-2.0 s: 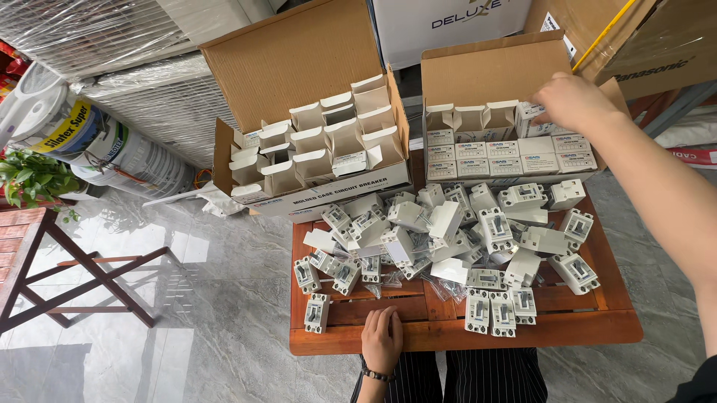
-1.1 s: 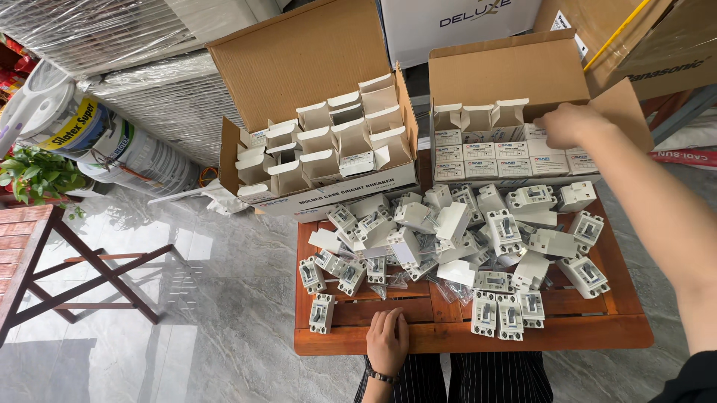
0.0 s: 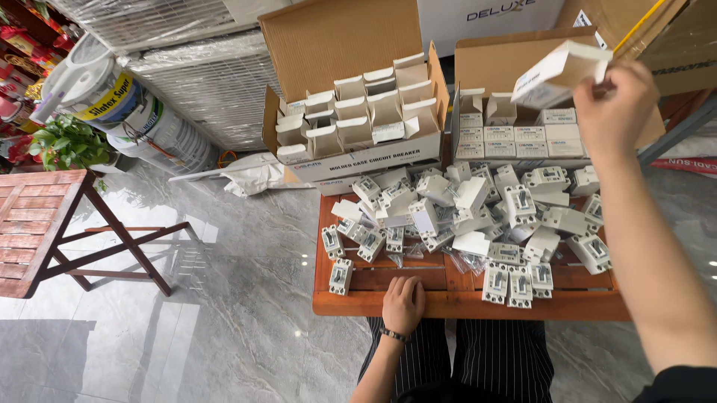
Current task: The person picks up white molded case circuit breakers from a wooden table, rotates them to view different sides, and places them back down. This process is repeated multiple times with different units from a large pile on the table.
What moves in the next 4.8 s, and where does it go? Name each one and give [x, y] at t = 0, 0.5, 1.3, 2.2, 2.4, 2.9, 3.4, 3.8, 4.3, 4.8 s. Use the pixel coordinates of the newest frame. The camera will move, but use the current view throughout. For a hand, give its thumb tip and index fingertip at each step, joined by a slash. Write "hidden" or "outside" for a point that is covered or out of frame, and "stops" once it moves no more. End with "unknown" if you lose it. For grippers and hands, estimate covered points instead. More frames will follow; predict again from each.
open small white product box: [557, 76] [441, 285] [430, 276] [439, 309] [441, 325] [423, 373] stops
white circuit breaker: [472, 243] [472, 243] [472, 243] [473, 248] [478, 247] [463, 264] [445, 272] [439, 273] [445, 283] [442, 297]
left hand: [418, 282]/[420, 281] [443, 300]/[421, 262] [433, 275]/[411, 242] [441, 277]/[424, 264] [436, 282]/[429, 274] [421, 269]/[420, 257] [438, 293]/[425, 269] [451, 302]/[425, 289] [441, 309]/[436, 299] [456, 308]/[439, 282]
right hand: [589, 77]/[593, 94] [456, 278]/[461, 283] [439, 263]/[451, 261] [483, 261]/[493, 245] [485, 259]/[497, 242] [478, 278]/[482, 254] [462, 289]/[464, 252] [455, 285]/[452, 273] [458, 290]/[456, 266] [449, 300]/[444, 279]

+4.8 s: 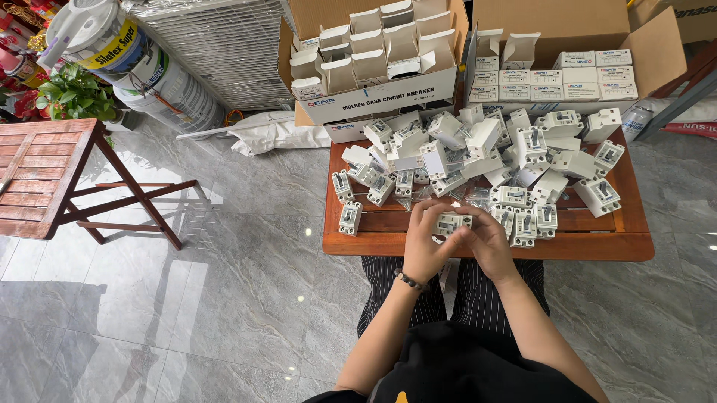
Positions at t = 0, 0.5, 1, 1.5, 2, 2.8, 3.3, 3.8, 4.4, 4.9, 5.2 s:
white circuit breaker: [453, 224] [456, 223] [448, 227] [449, 231] [464, 224] [458, 216] [458, 216] [459, 216] [461, 230] [466, 238] [467, 239]
left hand: [467, 228]/[451, 207] [425, 218]/[447, 206] [452, 225]/[440, 221] [468, 231]/[439, 222] [449, 232]/[456, 212] [453, 238]/[441, 211] [464, 243]/[449, 219] [462, 242]/[448, 222] [449, 226]/[433, 219] [451, 234]/[455, 210] [448, 250]/[450, 216]
right hand: [459, 226]/[455, 209] [479, 216]/[468, 195] [468, 224]/[461, 215] [464, 230]/[457, 223] [487, 208]/[493, 210] [478, 215]/[471, 206] [481, 222]/[472, 208] [475, 228]/[472, 209] [459, 251]/[466, 218] [468, 256]/[467, 222] [485, 256]/[479, 217]

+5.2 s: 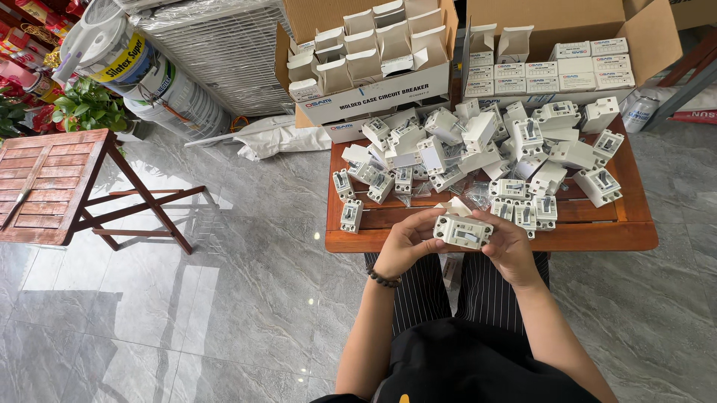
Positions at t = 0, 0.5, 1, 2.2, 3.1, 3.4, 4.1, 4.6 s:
left hand: [444, 243]/[445, 209] [451, 247]/[447, 217] [453, 247]/[446, 212] [445, 240]/[432, 201] [462, 250]/[456, 212] [461, 254]/[454, 211] [451, 241]/[436, 219] [455, 243]/[443, 209]
right hand: [481, 247]/[475, 210] [496, 220]/[475, 209] [500, 216]/[470, 203] [457, 247]/[463, 217] [482, 241]/[462, 218] [493, 233]/[461, 220] [487, 230]/[479, 211] [480, 226]/[479, 210]

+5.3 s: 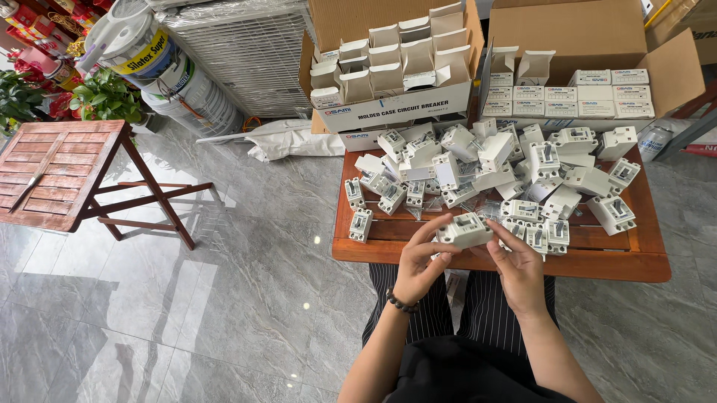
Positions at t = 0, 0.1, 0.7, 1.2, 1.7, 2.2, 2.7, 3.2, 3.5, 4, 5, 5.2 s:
open small white product box: [446, 249] [446, 249] [446, 249] [453, 240] [460, 226] [463, 223] [461, 222] [459, 229] [457, 229] [452, 231] [449, 232] [447, 234]
white circuit breaker: [465, 232] [465, 234] [452, 230] [435, 228] [435, 230] [444, 237] [461, 237] [440, 233] [445, 233] [448, 236] hidden hidden
left hand: [449, 251]/[459, 250] [445, 254]/[455, 256] [452, 247]/[437, 220] [438, 243]/[423, 222] [435, 244]/[422, 224] [439, 244]/[433, 228] [456, 238]/[455, 225] [449, 238]/[440, 220] [452, 244]/[442, 220] [439, 242]/[447, 223] [437, 242]/[444, 238] [440, 248]/[444, 242]
right hand: [488, 242]/[489, 216] [489, 245]/[491, 223] [478, 233]/[476, 214] [453, 236]/[468, 231] [460, 237]/[470, 230] [460, 243]/[465, 237] [460, 245]/[461, 228] [456, 244]/[457, 243] [455, 245]/[460, 235] [461, 243]/[462, 231] [443, 260]/[458, 239] [468, 223]/[471, 219]

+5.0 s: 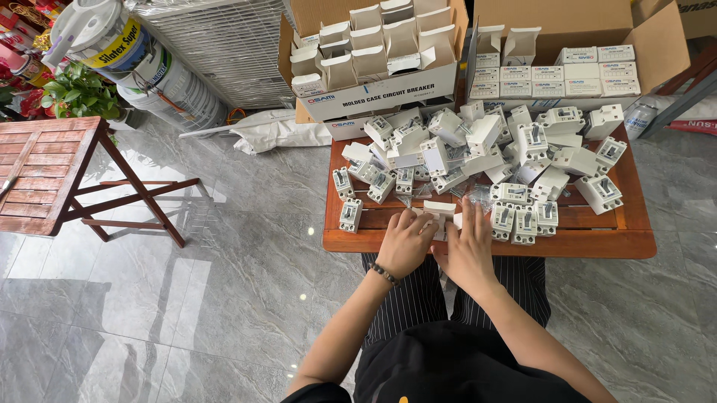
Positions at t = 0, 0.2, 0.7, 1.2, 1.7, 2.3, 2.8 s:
small clear bag of screws: [478, 194] [478, 194] [472, 200] [473, 199] [437, 222] [441, 230] [438, 228]
left hand: [428, 231]/[435, 226] [430, 237]/[435, 231] [429, 247]/[436, 239] [431, 237]/[437, 230] [436, 224]/[433, 225] [442, 226]/[437, 225] [443, 225]/[442, 224]
right hand: [435, 248]/[448, 227] [458, 211]/[461, 206] [482, 200]/[483, 197] [483, 198]/[477, 199] [442, 235]/[445, 218] [444, 228]/[447, 231] [442, 233]/[445, 228]

